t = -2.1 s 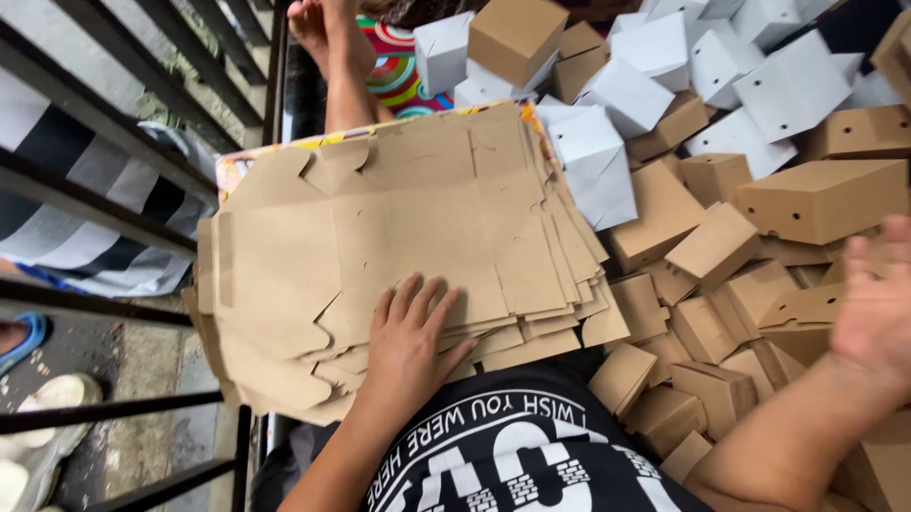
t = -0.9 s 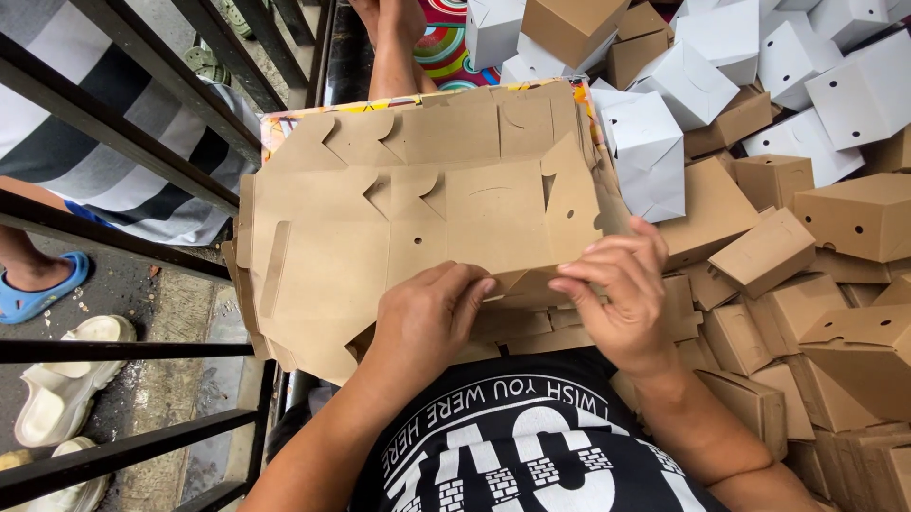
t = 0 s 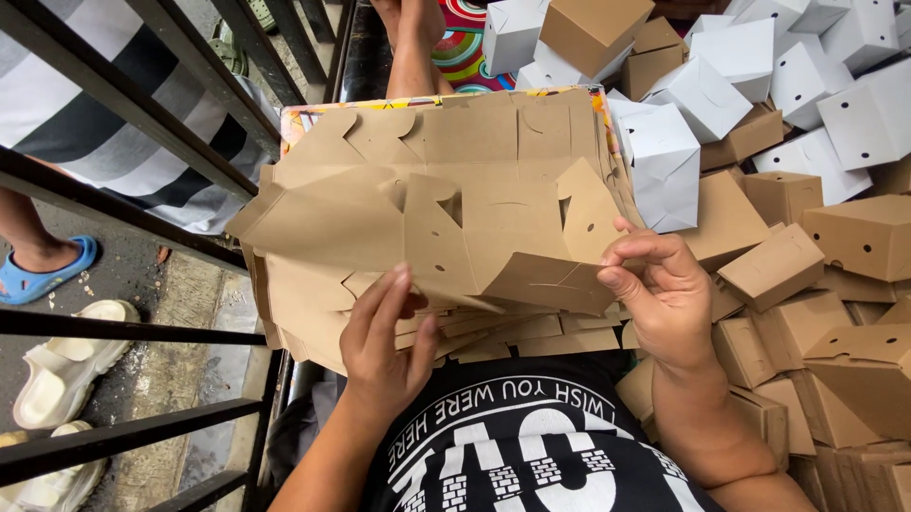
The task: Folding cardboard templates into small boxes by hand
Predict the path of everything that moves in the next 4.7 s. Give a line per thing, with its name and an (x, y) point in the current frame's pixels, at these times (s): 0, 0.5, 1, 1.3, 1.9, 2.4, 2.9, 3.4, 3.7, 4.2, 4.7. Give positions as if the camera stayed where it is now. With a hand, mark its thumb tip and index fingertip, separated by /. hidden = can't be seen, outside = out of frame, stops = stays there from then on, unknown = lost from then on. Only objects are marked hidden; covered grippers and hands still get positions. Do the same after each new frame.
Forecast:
brown cardboard box template: (463, 242) (478, 221) (484, 221) (506, 215) (529, 260) (529, 294) (517, 325) (504, 325) (496, 328) (492, 321) (498, 319)
left hand: (430, 315)/(397, 277) (495, 275)/(469, 241) (506, 288)/(495, 260) (530, 298)/(531, 269) (427, 278)/(449, 310) (499, 276)/(506, 305) (485, 341)/(458, 357) (470, 337)/(439, 351) (477, 330)/(454, 354) (489, 357)/(446, 335) (500, 361)/(482, 276)
right hand: (601, 271)/(621, 254) (579, 272)/(592, 258) (565, 277)/(576, 265) (554, 284)/(563, 273) (771, 267)/(798, 218) (543, 293)/(556, 244) (593, 308)/(579, 271) (533, 331)/(538, 277) (536, 428)/(503, 311) (519, 396)/(509, 305) (513, 390)/(506, 306)

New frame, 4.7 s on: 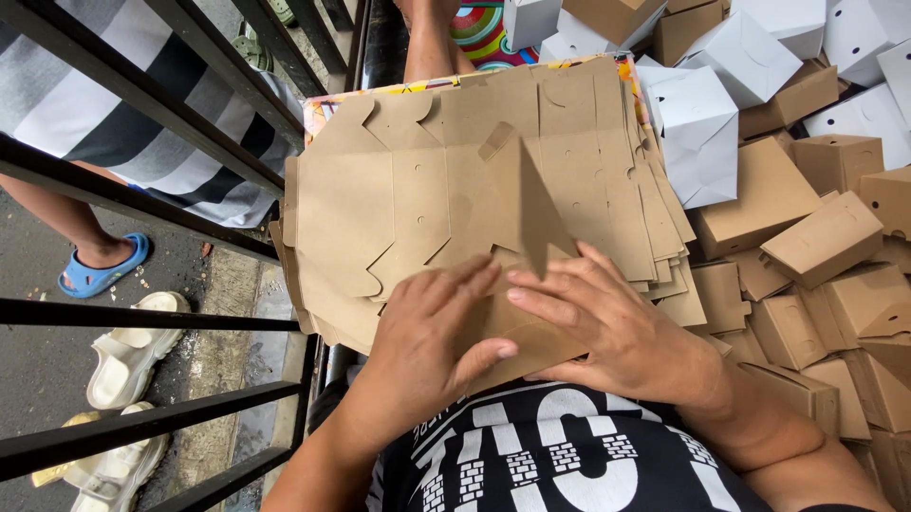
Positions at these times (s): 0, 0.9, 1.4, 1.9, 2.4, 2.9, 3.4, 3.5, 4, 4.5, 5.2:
brown cardboard box template: (512, 306) (484, 247) (502, 243) (506, 243) (495, 265) (515, 271) (511, 302) (515, 307) (516, 309) (519, 312) (496, 304)
left hand: (511, 348)/(493, 264) (396, 302)/(483, 245) (427, 306)/(494, 249) (445, 302)/(514, 256) (457, 313)/(519, 257) (541, 355)/(424, 256) (539, 382)/(463, 280) (541, 382)/(471, 285) (538, 383)/(467, 287) (546, 394)/(465, 286) (482, 375)/(424, 235)
right hand: (531, 377)/(518, 293) (611, 310)/(627, 287) (641, 276)/(673, 208) (565, 283)/(591, 253) (545, 342)/(570, 277) (590, 314)/(598, 242) (575, 314)/(574, 258) (569, 304)/(571, 257) (581, 292)/(557, 293) (562, 305)/(555, 266) (554, 379)/(532, 241)

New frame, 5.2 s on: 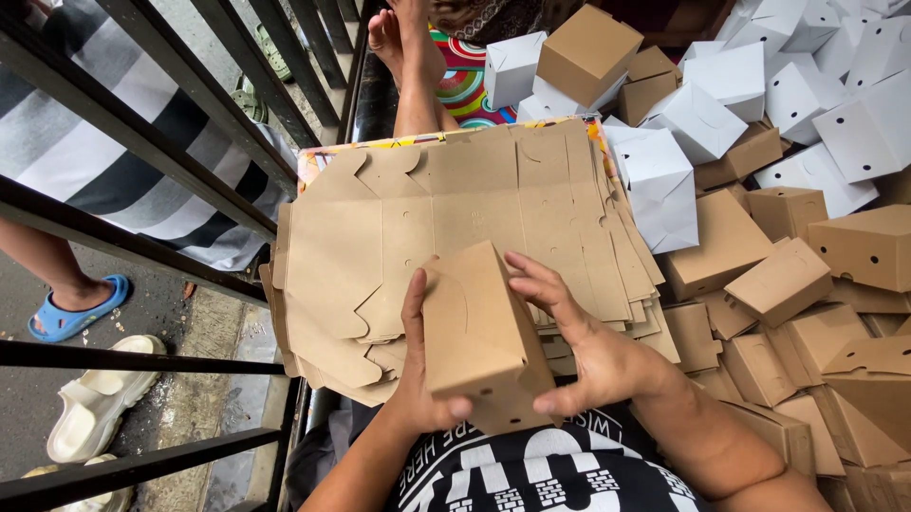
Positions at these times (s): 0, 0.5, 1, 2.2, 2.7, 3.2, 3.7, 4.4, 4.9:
brown cardboard box template: (481, 334) (492, 279) (498, 280) (541, 289) outside hidden hidden hidden hidden
brown cardboard box template: (434, 228) (434, 228) (434, 228) (434, 228) (434, 228) (434, 228) (434, 228) (468, 212) (458, 226)
left hand: (469, 402)/(414, 271) (507, 348)/(404, 272) (491, 354)/(410, 275) (496, 365)/(462, 279) (506, 367)/(502, 311) (515, 350)/(511, 304) (513, 355)/(509, 307) (466, 290)/(470, 288) (490, 274)/(491, 277)
right hand: (537, 406)/(513, 276) (515, 354)/(545, 250) (510, 364)/(542, 252) (606, 341)/(607, 261) outside unknown

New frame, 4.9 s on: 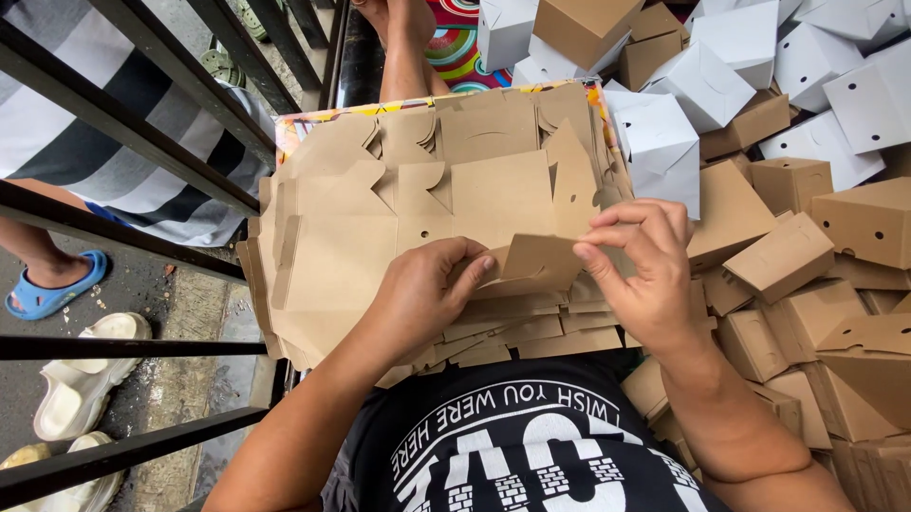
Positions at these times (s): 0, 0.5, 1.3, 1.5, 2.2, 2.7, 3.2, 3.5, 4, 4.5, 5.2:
brown cardboard box template: (448, 228) (445, 231) (456, 246) (465, 217) (489, 219) (523, 259) (522, 302) (516, 306) (516, 307) (506, 313) (503, 312)
left hand: (486, 261)/(486, 263) (496, 274)/(496, 278) (432, 283)/(405, 237) (476, 270)/(455, 223) (509, 291)/(508, 264) (446, 294)/(454, 311) (489, 290)/(505, 319) (513, 338)/(493, 360) (498, 326)/(482, 356) (503, 329)/(462, 347) (484, 342)/(449, 320)
right hand: (578, 246)/(582, 240) (538, 283)/(535, 259) (603, 257)/(615, 230) (581, 259)/(590, 237) (549, 282)/(550, 260) (658, 225)/(696, 185) (525, 310)/(538, 244) (562, 356)/(541, 246) (544, 306)/(545, 244) (548, 363)/(511, 310) (534, 387)/(513, 300)

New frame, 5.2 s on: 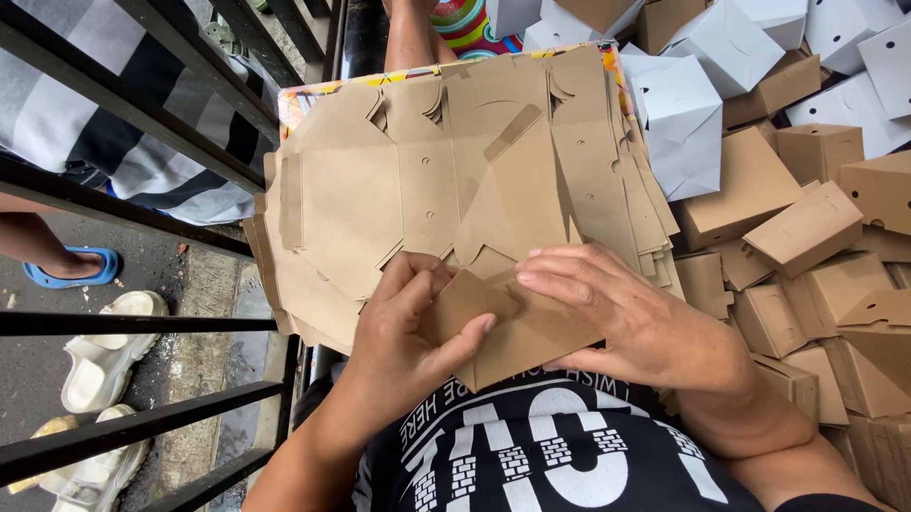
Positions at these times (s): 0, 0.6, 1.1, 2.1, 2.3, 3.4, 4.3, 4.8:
brown cardboard box template: (512, 292) (518, 282) (509, 250) (470, 239) (468, 237) (480, 246) (493, 264) (497, 274)
left hand: (493, 323)/(456, 301) (462, 313)/(447, 232) (402, 302)/(514, 254) (378, 278)/(450, 237) (386, 273)/(466, 233) (397, 252)/(493, 240) (527, 343)/(467, 251) (518, 345)/(464, 260)
right hand: (544, 368)/(522, 279) (542, 356)/(531, 271) (531, 321)/(561, 243) (596, 247)/(609, 176) (538, 277)/(544, 223) (504, 327)/(502, 294) (557, 271)/(564, 211) (565, 246)/(539, 254)

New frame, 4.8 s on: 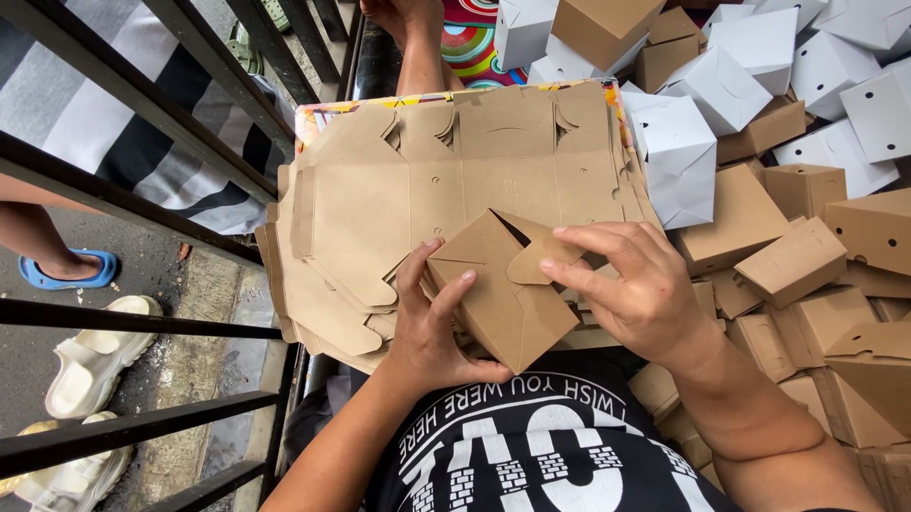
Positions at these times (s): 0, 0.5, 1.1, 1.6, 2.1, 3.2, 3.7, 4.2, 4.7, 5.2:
brown cardboard box template: (505, 289) (510, 295) (500, 271) (516, 255) (523, 256) (774, 176) hidden hidden hidden hidden
left hand: (521, 360)/(474, 274) (528, 369)/(480, 283) (470, 310)/(416, 226) (517, 316)/(418, 221) (504, 329)/(429, 215) (518, 312)/(508, 253) (510, 308)/(503, 268) (500, 313)/(510, 269) (506, 331)/(514, 295) (521, 347)/(512, 301)
right hand: (573, 264)/(547, 270) (559, 279)/(547, 243) (533, 341)/(542, 211) (517, 330)/(556, 219) (514, 335)/(557, 217) (834, 256)/(831, 192) unknown

